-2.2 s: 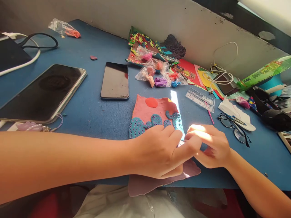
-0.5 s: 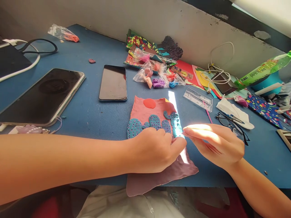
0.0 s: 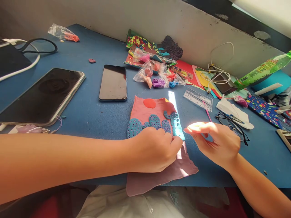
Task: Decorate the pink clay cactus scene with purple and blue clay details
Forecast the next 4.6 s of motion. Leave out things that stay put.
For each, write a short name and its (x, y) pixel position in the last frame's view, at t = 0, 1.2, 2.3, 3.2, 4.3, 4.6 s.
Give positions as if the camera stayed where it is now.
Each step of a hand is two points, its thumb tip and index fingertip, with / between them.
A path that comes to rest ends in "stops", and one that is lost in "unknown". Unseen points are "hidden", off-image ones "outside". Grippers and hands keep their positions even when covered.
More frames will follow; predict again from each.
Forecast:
right hand: (189, 127)/(193, 135) (186, 133)/(201, 147) (185, 135)/(201, 149) (182, 136)/(187, 135) (183, 132)/(190, 138) (184, 132)/(190, 138)

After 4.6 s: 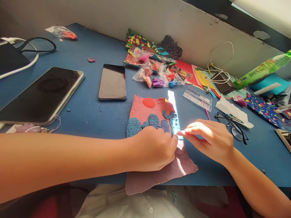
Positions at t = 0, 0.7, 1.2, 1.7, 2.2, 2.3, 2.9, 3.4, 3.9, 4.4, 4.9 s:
left hand: (170, 147)/(165, 146) (171, 147)/(165, 146) (169, 147)/(165, 146) (170, 146)/(165, 144) (169, 144)/(169, 138) (168, 144)/(169, 138) (168, 144)/(172, 135) (168, 145)/(169, 136) (168, 144)/(167, 139) (169, 145)/(168, 138) (169, 145)/(170, 136)
right hand: (183, 131)/(189, 137) (185, 129)/(187, 132) (185, 130)/(195, 137) (191, 121)/(186, 125) (183, 127)/(180, 128) stops

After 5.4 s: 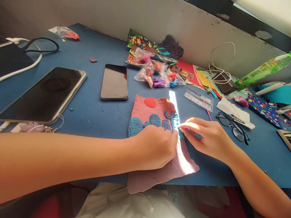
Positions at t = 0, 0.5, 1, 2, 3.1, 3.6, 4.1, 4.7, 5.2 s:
left hand: (170, 144)/(170, 137) (169, 144)/(168, 142) (174, 144)/(183, 145) (188, 162)/(183, 148) (179, 158)/(164, 159) (177, 159)/(167, 154) (178, 161)/(174, 147) (176, 162)/(172, 148) (175, 160)/(170, 149)
right hand: (185, 129)/(182, 130) (183, 133)/(181, 134) (184, 144)/(179, 148) (186, 151)/(177, 149) (194, 127)/(196, 134) (191, 131)/(195, 138) (196, 131)/(191, 132) (189, 137)/(191, 139) (186, 133)/(180, 134)

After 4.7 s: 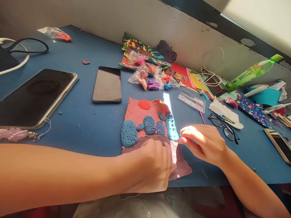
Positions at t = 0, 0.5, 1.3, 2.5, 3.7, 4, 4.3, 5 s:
lump of purple clay: hidden hidden hidden hidden hidden (168, 165) (181, 170) (171, 166)
left hand: (169, 164)/(166, 150) (168, 163)/(163, 152) (164, 162)/(159, 155) (174, 164)/(179, 157) (176, 171)/(171, 159) (174, 169)/(165, 165) (184, 178)/(187, 164) (174, 177)/(165, 168)
right hand: (181, 139)/(183, 140) (178, 135)/(173, 136) (173, 134)/(169, 135) (178, 152)/(175, 157) (177, 142)/(175, 148) (180, 140)/(178, 143) (182, 134)/(179, 137) (185, 132)/(188, 140)

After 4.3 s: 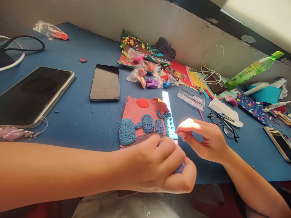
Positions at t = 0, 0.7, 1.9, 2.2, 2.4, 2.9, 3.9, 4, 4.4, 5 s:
lump of purple clay: (179, 168) (170, 165) (164, 148) (164, 148) (164, 148) hidden hidden hidden hidden hidden
left hand: (182, 176)/(185, 162) (172, 176)/(163, 166) (162, 153)/(160, 147) (161, 153)/(160, 148) (161, 153)/(160, 148) (163, 150)/(162, 146) (168, 151)/(156, 158) (169, 155)/(156, 161) (165, 148)/(161, 152) (169, 148)/(163, 153)
right hand: (181, 132)/(177, 135) (184, 130)/(186, 138) (176, 139)/(171, 142) (177, 142)/(171, 145) (180, 142)/(172, 145) (182, 142)/(175, 145) (202, 136)/(198, 143) (197, 126)/(195, 136) (181, 146)/(174, 150) (181, 146)/(173, 151)

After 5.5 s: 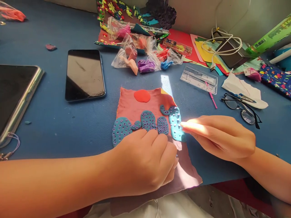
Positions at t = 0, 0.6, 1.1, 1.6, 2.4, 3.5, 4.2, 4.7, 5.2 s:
left hand: (172, 156)/(160, 163) (171, 155)/(158, 165) (172, 154)/(158, 163) (170, 153)/(157, 163) stops
right hand: (192, 130)/(185, 135) (192, 126)/(183, 131) (199, 123)/(186, 121) (196, 119)/(194, 116) (199, 94)/(194, 95) (203, 94)/(192, 92) (211, 92)/(217, 113) (208, 95)/(193, 92) (192, 110)/(192, 83)

